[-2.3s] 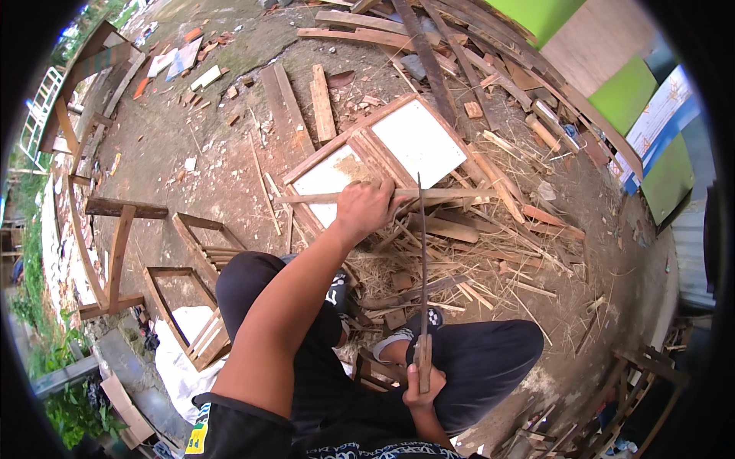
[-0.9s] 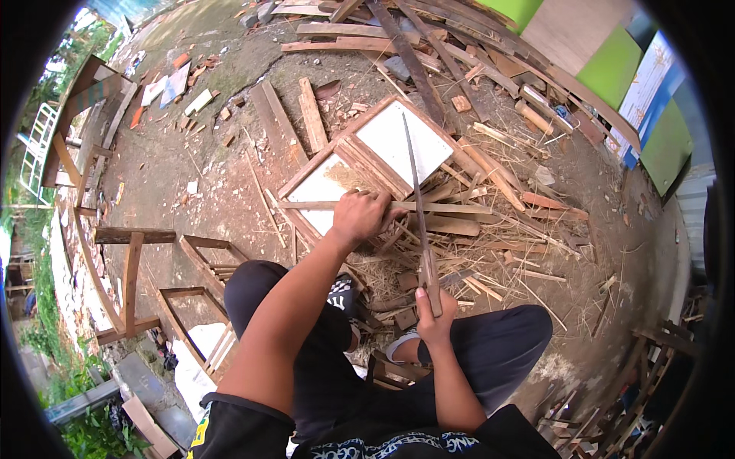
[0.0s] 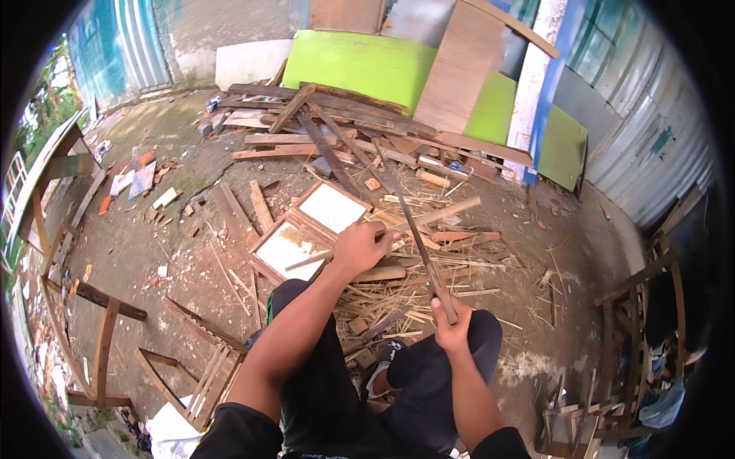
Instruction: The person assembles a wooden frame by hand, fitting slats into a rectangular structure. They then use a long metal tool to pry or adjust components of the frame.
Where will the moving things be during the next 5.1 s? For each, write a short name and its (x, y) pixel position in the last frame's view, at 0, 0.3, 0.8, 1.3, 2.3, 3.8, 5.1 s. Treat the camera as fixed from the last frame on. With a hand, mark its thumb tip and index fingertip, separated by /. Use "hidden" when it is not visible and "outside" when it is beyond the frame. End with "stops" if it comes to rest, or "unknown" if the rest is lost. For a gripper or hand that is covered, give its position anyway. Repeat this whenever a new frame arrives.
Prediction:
hand saw with wooden handle: (416, 235) (467, 239) (466, 234) (433, 232) (361, 270) (363, 283) (361, 275)
thin wooden slat: (388, 232) (418, 228) (410, 223) (401, 223) (320, 242) stops
left hand: (398, 233)/(382, 235) (426, 234)/(410, 234) (415, 227)/(401, 227) (402, 223)/(397, 226) (334, 238)/(324, 236) (332, 234)/(322, 256) (337, 239)/(323, 247)
right hand: (434, 302)/(435, 313) (461, 312)/(456, 328) (458, 305)/(453, 320) (436, 311)/(436, 317) (385, 321)/(376, 331) (390, 340)/(386, 356) (382, 323)/(382, 334)

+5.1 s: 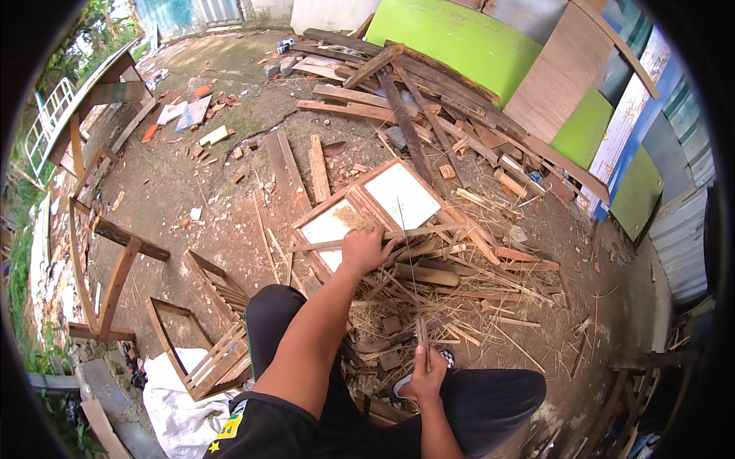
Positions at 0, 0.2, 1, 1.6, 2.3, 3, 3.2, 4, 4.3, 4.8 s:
hand saw with wooden handle: (413, 287) (416, 289) (418, 290) (416, 280) (414, 268) (414, 283) (413, 282) (412, 298) (410, 268) (413, 302)
right hand: (420, 348)/(416, 358) (426, 351)/(420, 360) (434, 355)/(428, 372) (432, 351)/(425, 365) (426, 338)/(418, 354) (426, 346)/(419, 364) (425, 356)/(418, 371) (423, 360)/(415, 373) (421, 343)/(414, 357) (426, 362)/(417, 374)

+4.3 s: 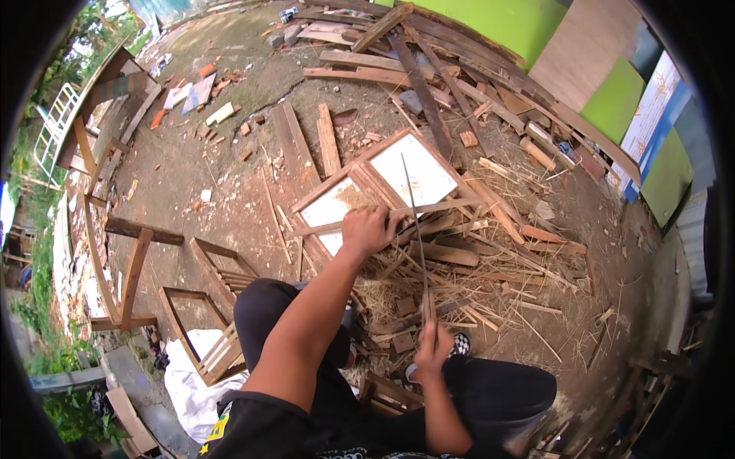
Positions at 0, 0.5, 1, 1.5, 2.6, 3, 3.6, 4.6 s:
hand saw with wooden handle: (421, 252) (423, 290) (420, 240) (421, 257) (432, 242) (497, 317) outside outside
thin wooden slat: (387, 216) (385, 218) (389, 218) (389, 219) (371, 220) (375, 220) (441, 260) (453, 244)
left hand: (404, 217)/(383, 220) (402, 216)/(382, 221) (402, 220)/(383, 223) (402, 219)/(381, 225) (399, 220)/(381, 220) (407, 222)/(388, 223) (449, 272)/(442, 254) (515, 286)/(513, 261)
right hand: (430, 335)/(423, 348) (433, 356)/(424, 367) (431, 316)/(423, 331) (431, 336)/(423, 350) (444, 274)/(435, 289) (485, 314)/(476, 324) (510, 314)/(543, 309) (540, 309)/(555, 299)

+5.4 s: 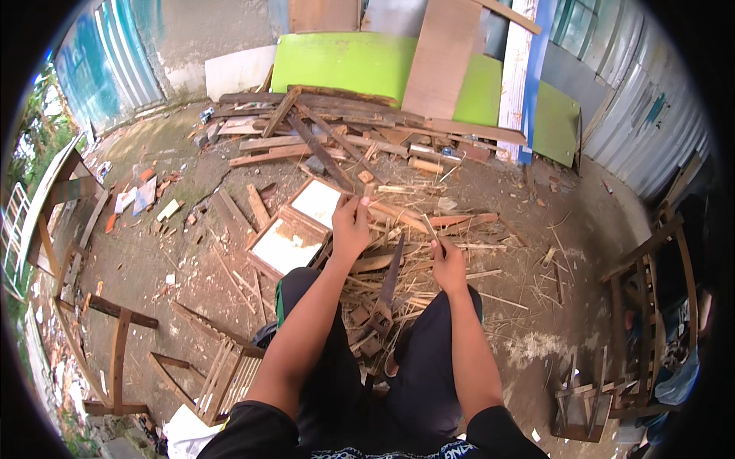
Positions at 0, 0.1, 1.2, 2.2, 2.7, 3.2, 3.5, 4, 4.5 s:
thin wooden slat: (364, 197) (357, 201) (264, 241) (276, 315) (266, 302) (267, 301) (266, 301) (271, 293) (209, 278)
thin wooden slat offcut: (433, 233) (429, 237) (323, 251) (323, 315) (331, 320) (327, 317) (313, 313) (315, 312) (317, 299)
left hand: (367, 199)/(374, 199) (358, 201)/(365, 202) (270, 245)/(256, 234) (290, 324)/(289, 324) (281, 322)/(268, 318) (273, 319)/(269, 320) (271, 320)/(267, 319) (270, 310)/(268, 312) (227, 286)/(224, 287)
right hand: (434, 242)/(432, 244) (431, 246)/(430, 249) (359, 268)/(355, 265) (343, 325)/(347, 320) (352, 330)/(354, 326) (348, 327)/(350, 322) (337, 322)/(339, 318) (337, 322)/(340, 316) (342, 313)/(345, 306)

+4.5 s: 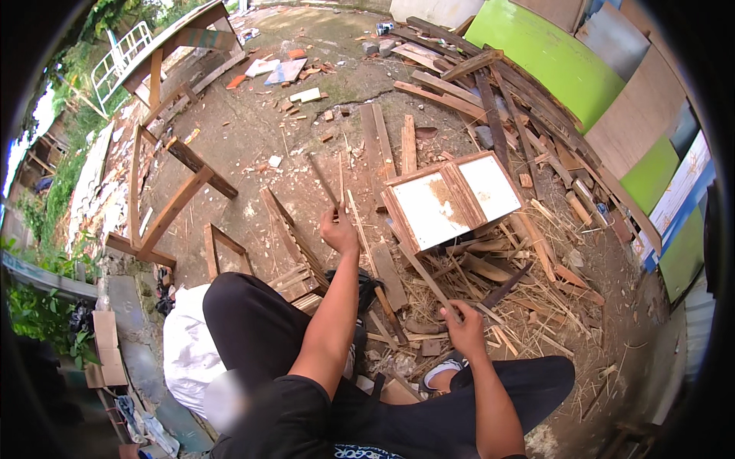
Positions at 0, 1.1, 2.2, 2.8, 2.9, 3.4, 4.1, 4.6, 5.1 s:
thin wooden slat: (325, 186) (452, 209) (511, 259) (505, 221) (504, 228) (497, 229) (488, 225) stops
thin wooden slat offcut: (428, 279) (502, 229) (518, 232) (506, 215) (508, 218) (524, 220) (493, 227) stops
left hand: (341, 204)/(336, 204) (461, 207)/(455, 193) (516, 254)/(511, 252) (510, 234)/(505, 226) (508, 229)/(501, 221) (500, 216)/(503, 212) (480, 196)/(482, 186) (477, 192)/(483, 180) (482, 189)/(481, 183)
right hand: (443, 310)/(450, 303) (500, 283)/(502, 274) (507, 289)/(498, 282) (500, 273)/(493, 271) (499, 273)/(493, 269) (512, 279)/(509, 268) (502, 288)/(510, 267) stops

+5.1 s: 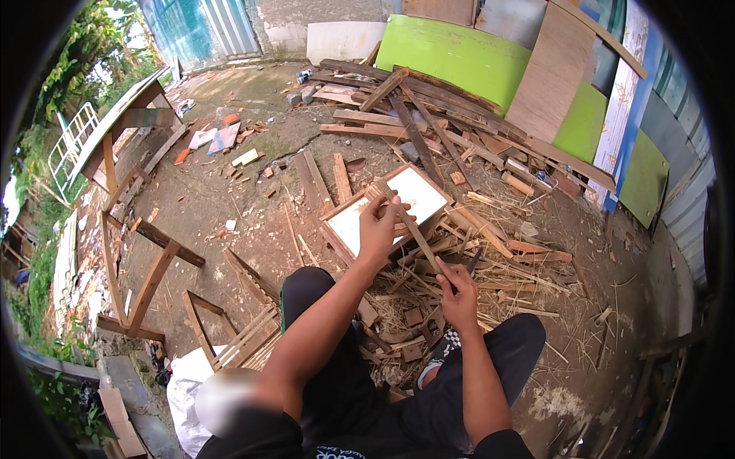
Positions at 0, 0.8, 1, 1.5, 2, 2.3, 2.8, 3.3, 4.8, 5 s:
thin wooden slat offcut: (415, 227) (404, 219) (417, 224) (436, 219) (415, 225) (413, 225) (414, 225) (421, 223) (404, 230) (402, 231)
left hand: (394, 199)/(395, 194) (350, 191)/(356, 190) (366, 193)/(371, 193) (382, 201)/(387, 197) (379, 202)/(384, 197) (378, 203)/(383, 197) (378, 203)/(383, 196) (377, 202)/(384, 196) (373, 199)/(377, 197) (371, 198)/(375, 197)
right hand: (440, 277)/(438, 258) (448, 272)/(459, 252) (453, 269)/(464, 251) (469, 266)/(467, 267) (455, 271)/(456, 270) (455, 270)/(455, 271) (458, 269)/(456, 269) (459, 268)/(457, 269) (443, 275)/(450, 268) (442, 276)/(449, 269)

